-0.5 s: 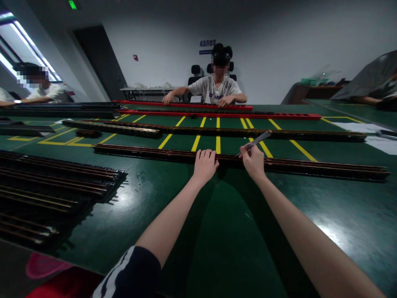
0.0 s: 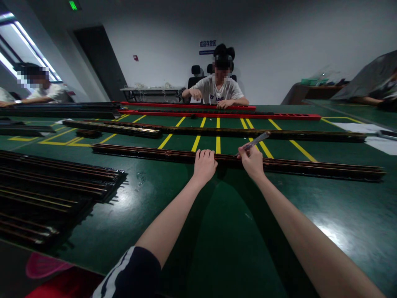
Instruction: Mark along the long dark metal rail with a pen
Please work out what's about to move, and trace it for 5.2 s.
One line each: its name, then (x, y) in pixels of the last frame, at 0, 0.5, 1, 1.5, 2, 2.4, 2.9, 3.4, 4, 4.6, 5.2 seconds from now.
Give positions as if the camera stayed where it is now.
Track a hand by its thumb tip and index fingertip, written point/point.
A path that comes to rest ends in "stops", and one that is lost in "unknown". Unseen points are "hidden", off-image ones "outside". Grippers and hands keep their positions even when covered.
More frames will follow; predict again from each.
long dark metal rail: (229, 161) (227, 160) (225, 160) (223, 160) (223, 160) (222, 160) (221, 160) stops
left hand: (215, 159)/(215, 153) (213, 160)/(217, 153) (210, 160)/(215, 153) (207, 159)/(213, 153) (207, 159)/(212, 153) (207, 159)/(212, 152) (206, 160)/(211, 153) (204, 159)/(210, 152) (218, 161)/(216, 153) (216, 160)/(217, 153) (214, 159)/(217, 153)

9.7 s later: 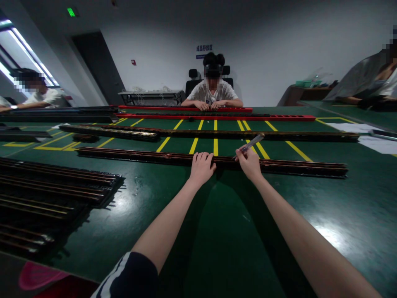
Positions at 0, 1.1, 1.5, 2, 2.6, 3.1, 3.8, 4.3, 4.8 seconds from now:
long dark metal rail: (209, 161) (207, 161) (205, 161) (204, 160) (200, 160) stops
left hand: (215, 163)/(214, 156) (213, 161)/(212, 155) (211, 161)/(212, 155) (210, 161)/(213, 155) (206, 163)/(211, 155) (205, 163)/(212, 155) (215, 162)/(215, 154) stops

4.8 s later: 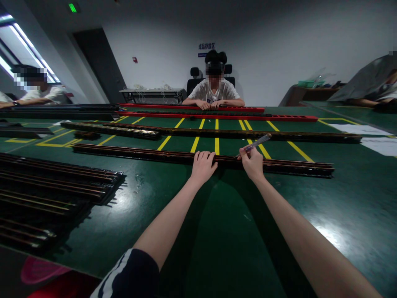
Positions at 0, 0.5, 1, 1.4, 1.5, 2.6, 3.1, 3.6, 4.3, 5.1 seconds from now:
long dark metal rail: (200, 159) (200, 159) (201, 159) (200, 159) (200, 159) (197, 158) (193, 158) (189, 158) (189, 158) (186, 157)
left hand: (217, 162)/(216, 154) (216, 162)/(215, 154) (217, 162)/(216, 154) (216, 162)/(216, 154) (216, 162)/(215, 154) (215, 161)/(215, 155) (211, 160)/(214, 153) stops

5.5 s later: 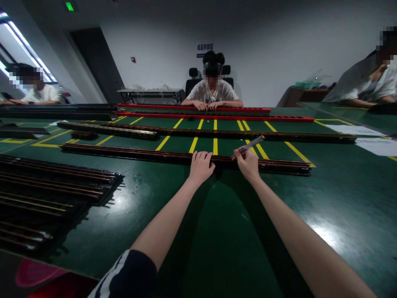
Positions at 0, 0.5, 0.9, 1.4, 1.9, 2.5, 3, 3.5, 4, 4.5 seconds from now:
long dark metal rail: (183, 158) (183, 158) (181, 157) (180, 157) (179, 157) (178, 157) stops
left hand: (213, 162)/(213, 154) (212, 160)/(213, 155) (211, 160)/(212, 154) (209, 160)/(212, 154) (207, 161)/(212, 154) (206, 161)/(213, 155) (206, 161)/(212, 154) (204, 161)/(211, 154) (214, 162)/(214, 155) (213, 161)/(214, 155)

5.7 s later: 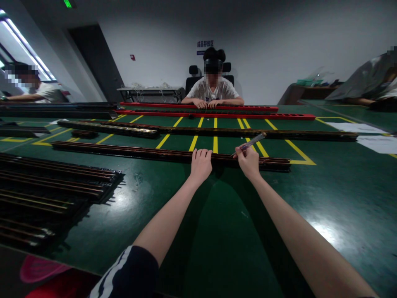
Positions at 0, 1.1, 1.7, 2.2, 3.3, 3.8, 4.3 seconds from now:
long dark metal rail: (169, 155) (166, 154) (166, 155) (165, 155) (162, 155) stops

